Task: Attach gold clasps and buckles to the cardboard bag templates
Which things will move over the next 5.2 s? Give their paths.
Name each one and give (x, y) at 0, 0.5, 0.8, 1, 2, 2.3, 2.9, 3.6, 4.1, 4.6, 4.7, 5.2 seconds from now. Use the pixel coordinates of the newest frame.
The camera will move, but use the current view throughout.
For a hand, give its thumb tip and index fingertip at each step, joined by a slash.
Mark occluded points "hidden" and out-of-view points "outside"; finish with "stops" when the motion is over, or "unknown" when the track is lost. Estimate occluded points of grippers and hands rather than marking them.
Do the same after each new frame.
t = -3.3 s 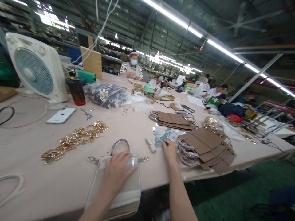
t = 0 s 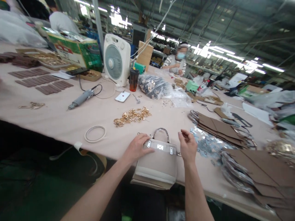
cloth-wrapped cylindrical hand tool: (189, 140) (191, 136) (196, 146) (188, 147) (177, 142) (173, 144) (181, 150) (176, 148) (180, 147) (185, 148) (187, 147) (169, 141)
left hand: (153, 151)/(152, 139) (158, 154)/(170, 150) (171, 159)/(174, 154) (172, 158)/(172, 154) (171, 152)/(170, 153) (170, 152)/(169, 153) (173, 157)/(172, 145) (172, 158)/(170, 145) (173, 158)/(170, 144) (166, 153)/(165, 142) (164, 153)/(162, 144) (161, 150)/(162, 146)
right hand: (178, 134)/(180, 131) (190, 137)/(192, 133) (208, 140)/(199, 139) (199, 138)/(194, 141) (180, 130)/(179, 137) (176, 134)/(175, 141) (194, 143)/(188, 150) (185, 136)/(182, 144) (187, 137)/(184, 145) (196, 138)/(193, 145) (197, 137)/(194, 144) (174, 126)/(172, 134)

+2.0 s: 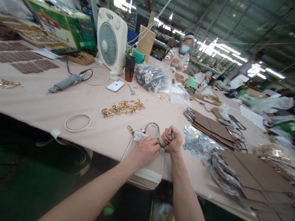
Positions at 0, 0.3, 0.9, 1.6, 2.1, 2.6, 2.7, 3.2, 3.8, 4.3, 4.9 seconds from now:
cloth-wrapped cylindrical hand tool: (168, 139) (164, 141) (172, 150) (166, 147) (170, 145) (176, 148) (178, 147) (158, 138) (155, 138) (154, 141) (152, 147)
left hand: (160, 150)/(159, 151) (159, 150)/(159, 150) (162, 155)/(162, 142) (161, 156)/(161, 142) (161, 156)/(161, 142) (155, 151)/(155, 139) (152, 151)/(151, 141) (150, 146)/(151, 142) (150, 145)/(151, 141) (151, 145)/(151, 143) (152, 149)/(152, 139)
right hand: (173, 127)/(171, 134) (167, 132)/(166, 139) (186, 143)/(179, 150) (176, 134)/(173, 143) (179, 136)/(175, 144) (188, 138)/(184, 145) (190, 137)/(186, 144) (166, 123)/(163, 131) (163, 123)/(161, 131) (151, 133)/(152, 142) (159, 144)/(156, 153)

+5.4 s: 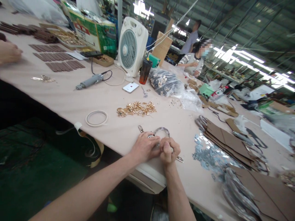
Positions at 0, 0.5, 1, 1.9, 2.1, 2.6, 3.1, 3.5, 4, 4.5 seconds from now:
cloth-wrapped cylindrical hand tool: (164, 149) (164, 147) (164, 145) (165, 138) (165, 139) (164, 145) (165, 142) (165, 140) (175, 142) (186, 145)
left hand: (161, 151)/(162, 144) (163, 154)/(162, 145) (163, 153)/(163, 145) (162, 150)/(162, 147) (160, 148)/(161, 147) (163, 154)/(161, 147) (161, 152)/(160, 146) (162, 153)/(162, 144) (163, 153)/(162, 144) (157, 150)/(158, 133)
right hand: (166, 141)/(163, 150) (172, 130)/(169, 141) (175, 134)/(172, 143) (168, 125)/(167, 133) (162, 131)/(161, 140) (172, 135)/(171, 145) unknown

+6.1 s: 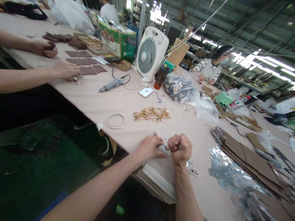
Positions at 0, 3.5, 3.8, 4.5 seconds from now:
cloth-wrapped cylindrical hand tool: (170, 147) hidden (240, 187) (240, 187)
long white tape strip: hidden (88, 148) (80, 196) (112, 207)
left hand: (167, 156)/(164, 150) (94, 130)/(94, 133) (119, 149)/(119, 153) (175, 192)/(172, 198)

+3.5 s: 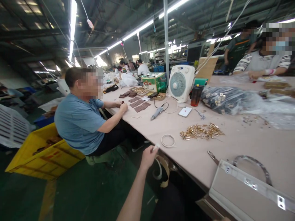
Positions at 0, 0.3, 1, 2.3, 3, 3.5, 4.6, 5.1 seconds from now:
long white tape strip: (157, 161) (168, 187) (185, 193) (184, 196) (186, 194) (179, 193) stops
left hand: (157, 147)/(157, 150) (182, 160)/(182, 165) (265, 216)/outside (260, 200)/(259, 210) (272, 206)/(276, 213) (257, 207)/(261, 184) (266, 209)/(266, 217) (263, 209)/(266, 214)

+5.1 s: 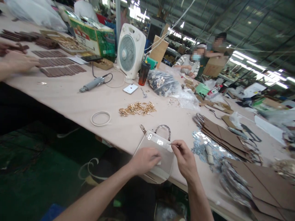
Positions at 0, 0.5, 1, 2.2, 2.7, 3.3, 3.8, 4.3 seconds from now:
long white tape strip: (96, 176) (96, 177) (97, 176) (94, 176) (96, 177) (100, 178) (105, 173) (106, 172)
left hand: (160, 159)/(161, 161) (160, 160)/(160, 163) (160, 158)/(161, 161) (155, 157)/(162, 145) (159, 156)/(163, 157) (160, 162)/(161, 163) (160, 164)/(161, 167) (159, 165)/(159, 167)
right hand: (172, 148)/(171, 148) (162, 140)/(160, 141) (158, 143)/(160, 136) (160, 155)/(155, 155) (162, 155)/(160, 156) (167, 146)/(166, 144) (152, 134)/(151, 135) (151, 134)/(150, 135)

